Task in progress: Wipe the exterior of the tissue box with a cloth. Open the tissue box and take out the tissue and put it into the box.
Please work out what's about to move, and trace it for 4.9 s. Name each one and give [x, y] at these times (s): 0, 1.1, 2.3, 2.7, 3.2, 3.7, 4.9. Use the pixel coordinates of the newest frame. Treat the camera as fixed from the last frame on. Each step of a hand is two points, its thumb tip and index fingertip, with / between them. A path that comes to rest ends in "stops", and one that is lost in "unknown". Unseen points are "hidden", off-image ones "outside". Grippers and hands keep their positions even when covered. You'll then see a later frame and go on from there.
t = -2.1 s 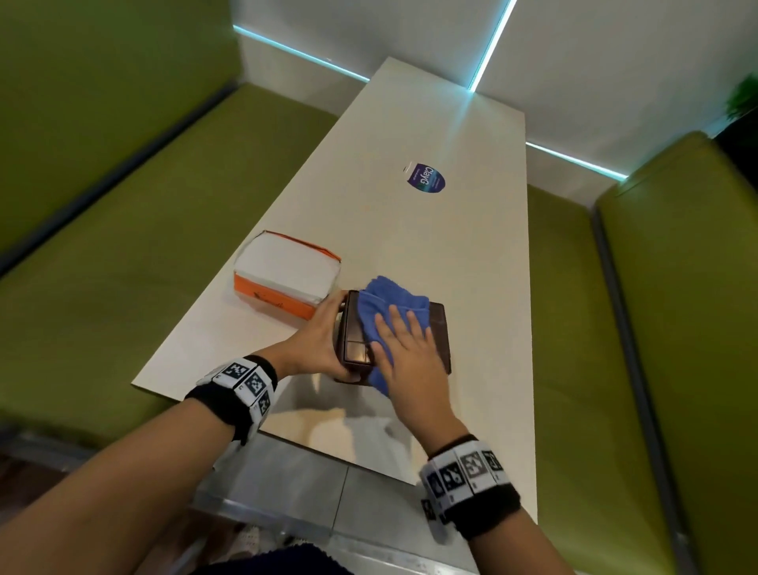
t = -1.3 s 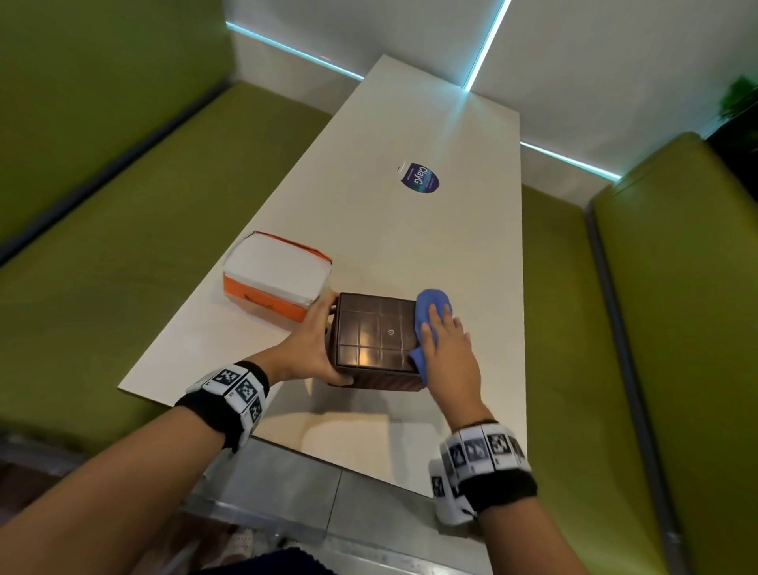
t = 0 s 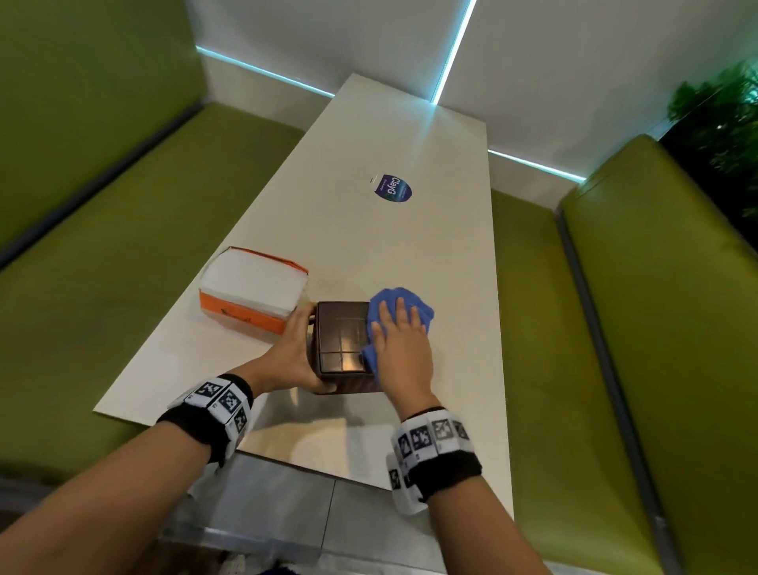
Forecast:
blue cloth: [398, 317] [450, 349] [437, 360] stops
brown tissue box: [353, 351] [367, 351] [362, 336] [364, 332] [362, 334] [368, 328] [368, 328]
brown tissue box lid: [353, 338] [369, 333] [366, 326] [370, 321] [429, 261] [351, 445] [324, 433]
orange tissue wrapper: [252, 296] [252, 296] [252, 296] [252, 296] [252, 296] [252, 296] [263, 284]
left hand: [338, 390]/[321, 303] [345, 376]/[334, 316] [344, 369]/[344, 282] [340, 367]/[331, 284] [337, 360]/[334, 302] [331, 356]/[333, 318] [242, 264]/[256, 254]
right hand: [376, 324]/[383, 300] [428, 369]/[434, 343] [390, 379]/[391, 280] [391, 366]/[394, 273] [442, 301]/[426, 279] [384, 420]/[371, 404] [254, 326]/[249, 305]

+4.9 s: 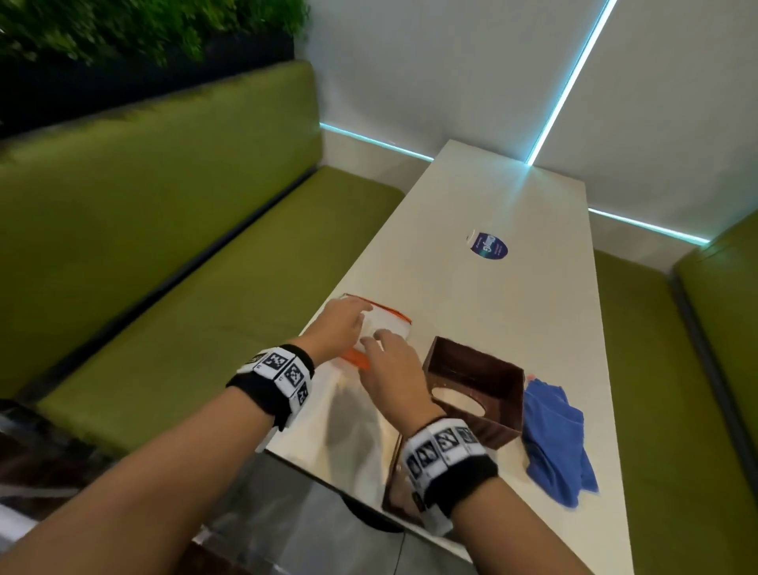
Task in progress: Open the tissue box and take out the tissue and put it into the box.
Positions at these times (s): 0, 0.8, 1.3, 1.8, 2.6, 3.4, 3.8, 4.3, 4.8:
orange tissue wrapper: [374, 332] [358, 352] [359, 354] [354, 355] [363, 347] [363, 347] [363, 347] [363, 347] [353, 369]
white tissue stack: [379, 325] [366, 338] [361, 336] [368, 296] [487, 378] [474, 384] stops
white tissue stack: hidden hidden hidden hidden [367, 350] [367, 350] [367, 350] [369, 354] [354, 367]
left hand: [360, 312]/[370, 304] [358, 349]/[358, 325] [354, 355]/[364, 315] [351, 307]/[349, 285] [455, 365]/[460, 345] [461, 379]/[456, 361] [359, 325]/[378, 318] [346, 367]/[351, 349] [340, 378]/[354, 361]
right hand: [368, 371]/[364, 351] [368, 349]/[377, 323] [367, 358]/[381, 337] [379, 328]/[402, 302] [509, 380]/[523, 373] [474, 389]/[492, 379] [385, 341]/[379, 327] [357, 385]/[355, 379] [367, 380]/[375, 355]

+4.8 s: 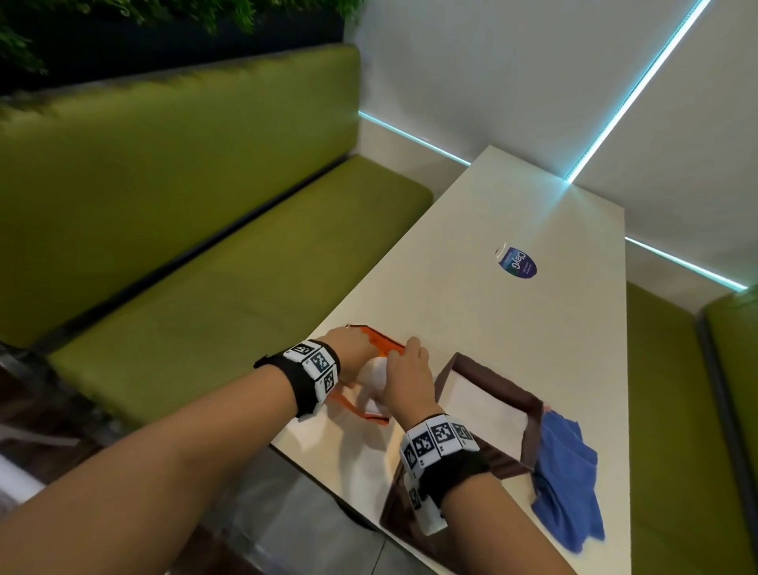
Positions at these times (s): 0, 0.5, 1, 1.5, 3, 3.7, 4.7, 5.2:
brown tissue box lid: [415, 524] [415, 524] [415, 524] [415, 524] [415, 524] [415, 524] [415, 524] [447, 510]
orange tissue wrapper: [370, 377] [362, 386] [365, 359] [369, 363] [409, 368] stops
white tissue stack: [372, 376] [381, 351] [394, 312] [390, 314] [478, 352] [505, 409] [487, 406] [499, 412]
left hand: [352, 381]/[368, 364] [358, 358]/[378, 326] [367, 322]/[372, 275] [369, 321]/[371, 277] [456, 307]/[432, 293] [464, 381]/[474, 375] [458, 402]/[482, 393] [427, 572]/[437, 550]
right hand: [379, 387]/[390, 363] [392, 377]/[401, 360] [400, 344]/[418, 325] [395, 337]/[414, 322] [508, 344]/[497, 337] [525, 420]/[535, 416] [506, 433]/[493, 385] [455, 532]/[462, 546]

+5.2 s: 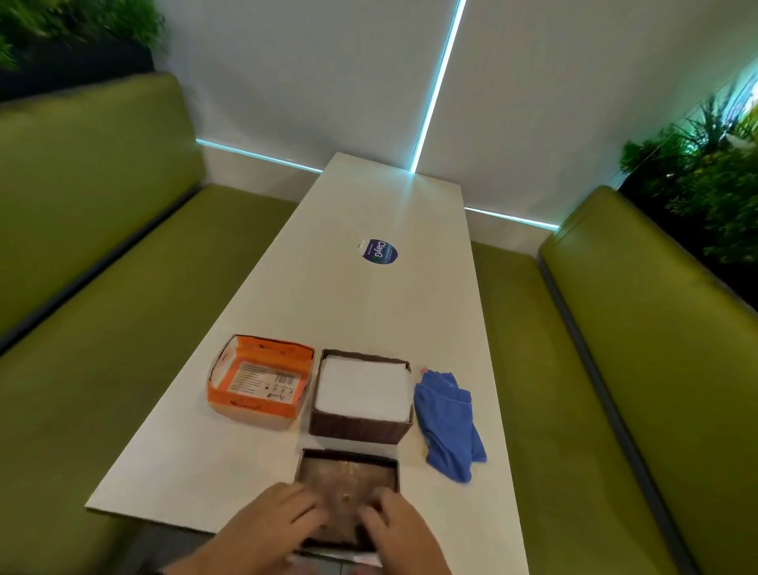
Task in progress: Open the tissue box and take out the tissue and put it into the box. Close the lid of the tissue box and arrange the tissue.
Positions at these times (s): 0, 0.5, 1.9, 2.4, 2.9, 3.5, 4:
brown tissue box: [364, 397] [364, 397] [364, 397] [362, 397] [361, 393] [370, 399] [373, 450]
brown tissue box lid: [347, 498] [348, 504] [367, 382] [367, 380] [365, 380] [378, 404] [322, 476]
white tissue stack: [364, 388] [364, 388] hidden hidden hidden hidden [388, 404]
left hand: [326, 564]/[335, 538] [311, 525]/[318, 497] [329, 360]/[328, 343] [326, 353]/[327, 352] [323, 351]/[326, 371] [351, 383]/[316, 340] [329, 483]/[371, 414]
right hand: [349, 514]/[360, 523] [370, 530]/[363, 522] [414, 374]/[415, 371] [403, 362]/[403, 362] [386, 360]/[391, 361] [438, 370]/[400, 375] [441, 391]/[391, 421]

